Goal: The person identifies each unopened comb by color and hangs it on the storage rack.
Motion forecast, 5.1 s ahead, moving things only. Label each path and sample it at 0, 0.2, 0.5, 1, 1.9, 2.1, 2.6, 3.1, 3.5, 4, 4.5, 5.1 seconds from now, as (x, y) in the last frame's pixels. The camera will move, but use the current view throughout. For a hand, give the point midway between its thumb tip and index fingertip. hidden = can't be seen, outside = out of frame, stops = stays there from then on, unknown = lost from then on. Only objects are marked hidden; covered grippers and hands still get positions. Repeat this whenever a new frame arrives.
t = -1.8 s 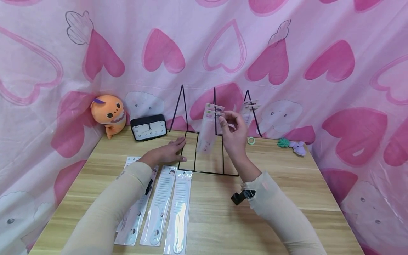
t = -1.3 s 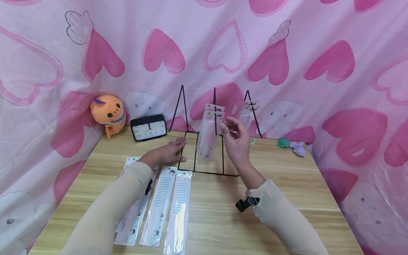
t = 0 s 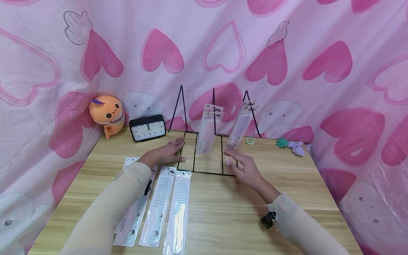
right hand: (226, 157) (228, 163) (234, 165) (235, 160) stops

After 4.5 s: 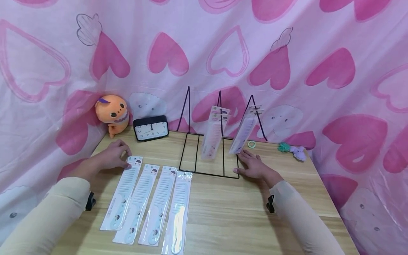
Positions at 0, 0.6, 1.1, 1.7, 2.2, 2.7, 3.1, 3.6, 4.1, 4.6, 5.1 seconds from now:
light blue comb in clear packaging: (122, 193) (123, 193) (122, 192) (123, 189) (126, 183) (132, 172) (143, 165) (163, 164) (171, 166) (176, 163) (175, 162)
left hand: (129, 163) (129, 162) (128, 160) (129, 157) (134, 149) (138, 142) (145, 139) (160, 140) (167, 138) (170, 135) (169, 135)

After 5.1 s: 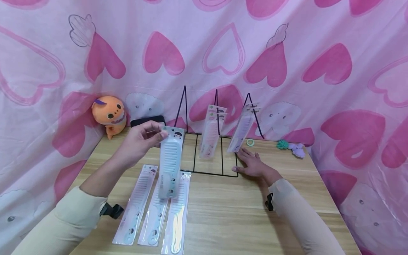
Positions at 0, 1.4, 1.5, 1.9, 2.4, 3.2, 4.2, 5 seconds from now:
light blue comb in clear packaging: (171, 162) (180, 134) (179, 133) (181, 129) (181, 126) stops
left hand: (166, 135) (174, 110) (174, 108) (175, 105) (176, 101) (174, 102) (158, 123) (147, 159)

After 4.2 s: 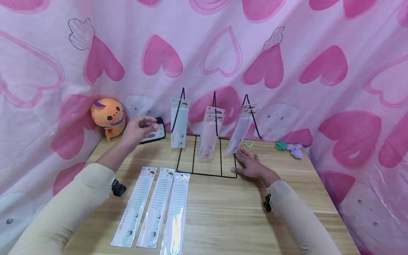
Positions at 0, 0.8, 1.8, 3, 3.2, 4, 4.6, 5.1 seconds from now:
light blue comb in clear packaging: (135, 206) (135, 206) (135, 206) (134, 206) (134, 206) (135, 205) (134, 199) (133, 194)
left hand: (157, 124) (146, 161) (144, 171) (143, 172) (142, 172) (142, 169) (144, 161) (145, 158)

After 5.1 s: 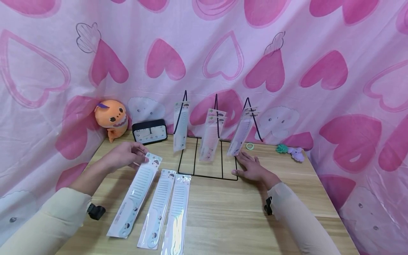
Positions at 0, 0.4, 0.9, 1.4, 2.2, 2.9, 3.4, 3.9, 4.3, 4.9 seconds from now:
light blue comb in clear packaging: (136, 194) (138, 187) (142, 179) (152, 170) (167, 167) (170, 166) (171, 163) (176, 155) (179, 147) (181, 137)
left hand: (147, 158) (145, 152) (147, 148) (152, 142) (163, 136) (165, 137) (166, 134) (169, 127) (172, 121) (174, 111)

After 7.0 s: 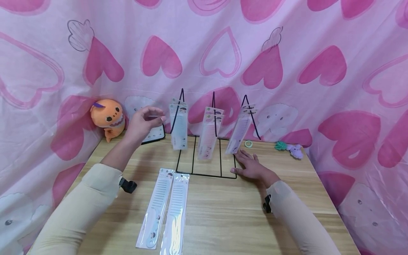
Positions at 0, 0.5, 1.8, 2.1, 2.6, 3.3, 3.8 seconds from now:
left hand: (164, 115) (161, 121) (161, 165) (162, 171) (163, 175) (161, 175) (161, 171)

